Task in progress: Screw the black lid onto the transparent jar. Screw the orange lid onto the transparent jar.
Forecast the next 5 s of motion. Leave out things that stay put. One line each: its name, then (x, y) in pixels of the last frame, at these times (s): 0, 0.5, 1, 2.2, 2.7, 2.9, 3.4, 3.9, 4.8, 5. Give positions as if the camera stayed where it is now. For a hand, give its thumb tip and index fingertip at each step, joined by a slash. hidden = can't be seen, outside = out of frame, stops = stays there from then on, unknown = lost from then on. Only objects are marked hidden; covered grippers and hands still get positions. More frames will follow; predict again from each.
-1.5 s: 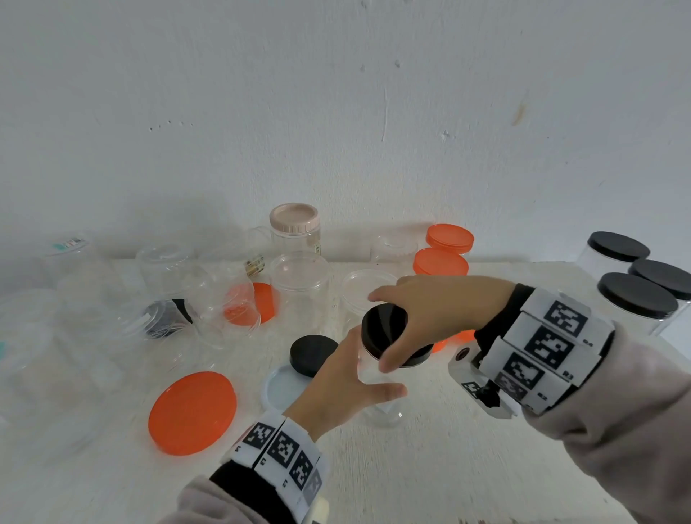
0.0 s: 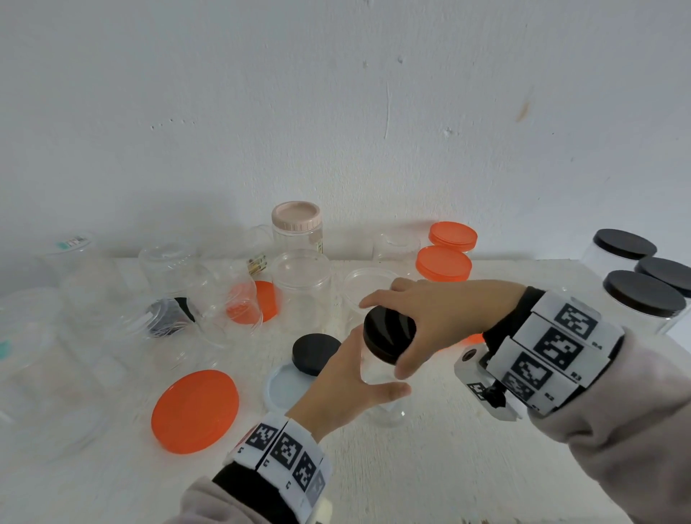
black screw lid: (394, 334) (394, 335) (395, 333) (399, 332) (536, 293) (581, 238) (545, 228) (532, 224) (543, 230) (543, 230)
tall transparent jar: (387, 386) (386, 386) (386, 385) (386, 384) (489, 331) (534, 270) (531, 257) (521, 264) (531, 264) (531, 264)
left hand: (413, 386)/(386, 322) (415, 386)/(385, 323) (411, 385)/(384, 323) (409, 388)/(394, 318) (379, 295)/(382, 270) (389, 288)/(386, 263) (395, 290)/(383, 267) (395, 289)/(382, 264) (399, 294)/(388, 265) (399, 294)/(388, 265)
right hand: (386, 371)/(360, 309) (393, 373)/(357, 313) (391, 370)/(358, 306) (374, 355)/(375, 295) (509, 310)/(514, 262) (549, 244)/(580, 210) (525, 241)/(555, 217) (518, 232)/(534, 222) (377, 258)/(393, 229) (378, 264)/(394, 232)

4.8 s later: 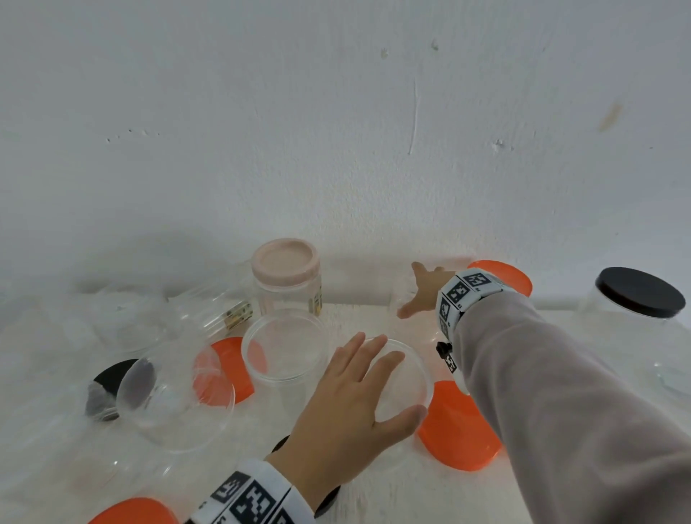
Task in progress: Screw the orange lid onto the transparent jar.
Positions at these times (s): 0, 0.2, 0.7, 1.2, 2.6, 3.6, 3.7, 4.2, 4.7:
orange screw lid: (536, 427) (536, 427) (536, 427) (536, 427) (556, 398) (467, 523) outside outside outside
short wide transparent jar: (416, 301) (414, 301) (437, 263) (595, 423) outside outside outside outside outside
left hand: (426, 409)/(409, 346) (426, 409)/(409, 345) (418, 405)/(401, 347) (516, 485)/(513, 423) (609, 444)/(541, 366) outside/(473, 454) outside/(464, 450) outside/(441, 439) outside/(374, 445)
right hand: (394, 313)/(417, 270) (396, 323)/(418, 274) (422, 291)/(467, 220) (671, 449)/(606, 389) outside outside/(467, 479) outside/(459, 470) outside/(444, 473) outside/(397, 442)

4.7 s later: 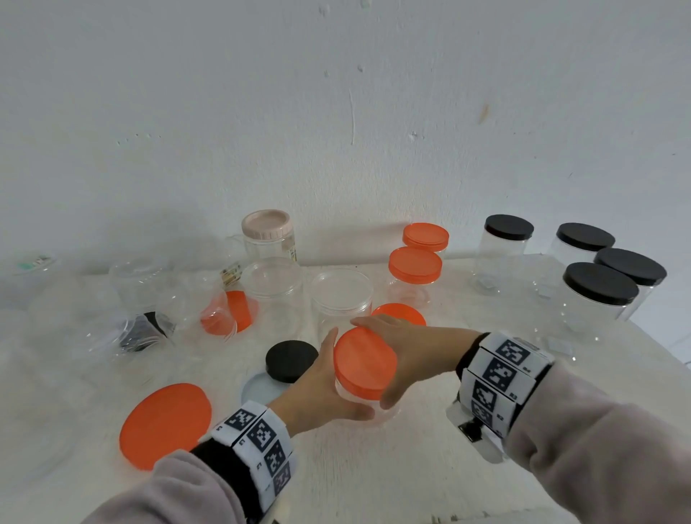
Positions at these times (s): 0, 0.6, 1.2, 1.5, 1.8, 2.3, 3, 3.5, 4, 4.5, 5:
left hand: (375, 409)/(337, 326) (376, 414)/(349, 340) stops
right hand: (379, 406)/(350, 318) (346, 402)/(356, 331) (356, 407)/(345, 331) (358, 402)/(344, 333) (367, 406)/(333, 336) (364, 404)/(330, 337) (341, 389)/(340, 332) (338, 384)/(337, 335) (340, 389)/(339, 333) (338, 385)/(330, 340) (348, 396)/(328, 342)

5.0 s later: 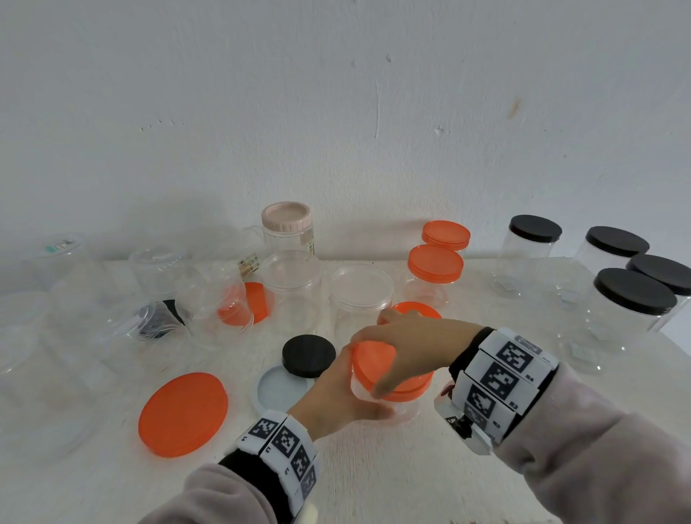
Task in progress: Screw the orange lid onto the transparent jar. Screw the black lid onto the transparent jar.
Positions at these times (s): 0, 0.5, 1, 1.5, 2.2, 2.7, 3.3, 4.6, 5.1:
orange screw lid: (391, 366) (391, 367) (391, 367) (392, 366) (391, 367) (389, 366) (388, 358) (400, 378) (440, 233)
short wide transparent jar: (390, 404) (390, 405) (390, 405) (390, 404) (390, 405) (388, 403) (385, 398) (391, 417) (415, 254)
tall transparent jar with sticker: (33, 394) (33, 394) (33, 394) (33, 394) (33, 394) (33, 394) (33, 394) (21, 389) (36, 383)
left hand: (396, 410)/(370, 338) (397, 411)/(368, 338) (396, 412)/(369, 337) (395, 412)/(370, 338) (396, 412)/(369, 338) (398, 415)/(372, 339) (350, 392)/(336, 334) (51, 361)/(21, 328) (59, 357)/(19, 332)
right hand: (368, 395)/(347, 338) (375, 400)/(351, 334) (377, 403)/(351, 332) (374, 399)/(358, 328) (377, 407)/(357, 329) (363, 394)/(373, 321) (357, 386)/(376, 320) (376, 414)/(379, 333) (407, 269)/(432, 190)

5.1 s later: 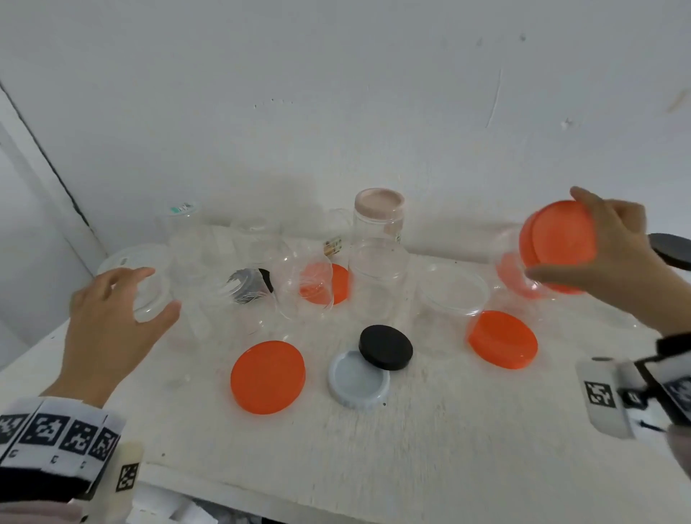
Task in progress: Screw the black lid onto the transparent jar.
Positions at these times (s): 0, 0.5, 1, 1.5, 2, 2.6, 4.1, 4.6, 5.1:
orange screw lid: (567, 244) (479, 242) (468, 260) stops
short wide transparent jar: (529, 263) (474, 270) (464, 284) hidden hidden hidden (481, 286) hidden hidden
black screw lid: (385, 347) (385, 347) (385, 347) (385, 347) (379, 351) (379, 338) (459, 340) (455, 338) (461, 340)
tall transparent jar with sticker: (160, 324) (159, 326) (153, 328) (152, 325) (129, 328) (261, 322) (437, 387) (439, 390) (446, 389)
left hand: (179, 305)/(152, 278) (172, 312)/(148, 278) (172, 310)/(140, 276) (174, 303)/(140, 274) (134, 300)/(104, 260) (211, 321)/(229, 335) (453, 420)/(444, 340) (468, 395)/(444, 319) (473, 395)/(447, 323)
right hand: (518, 278)/(563, 193) (457, 256)/(485, 205) (449, 275)/(465, 243) (404, 238)/(403, 225) (405, 373)/(351, 335) (377, 371)/(360, 310) (453, 382)/(425, 296) (451, 375)/(414, 301) (425, 364)/(454, 326)

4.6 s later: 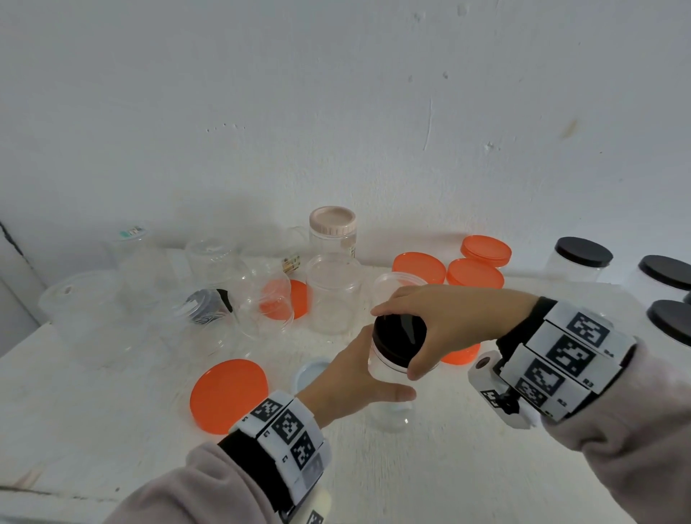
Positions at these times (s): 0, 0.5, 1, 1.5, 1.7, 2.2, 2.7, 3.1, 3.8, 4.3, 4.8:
right hand: (399, 372)/(365, 308) (375, 364)/(401, 328) (377, 360)/(397, 323) (385, 367)/(388, 323) (379, 361)/(401, 321) (380, 363)/(391, 317) (383, 366)/(393, 322) (397, 368)/(375, 315) (381, 366)/(388, 324) (380, 365)/(369, 318) (384, 366)/(371, 318)

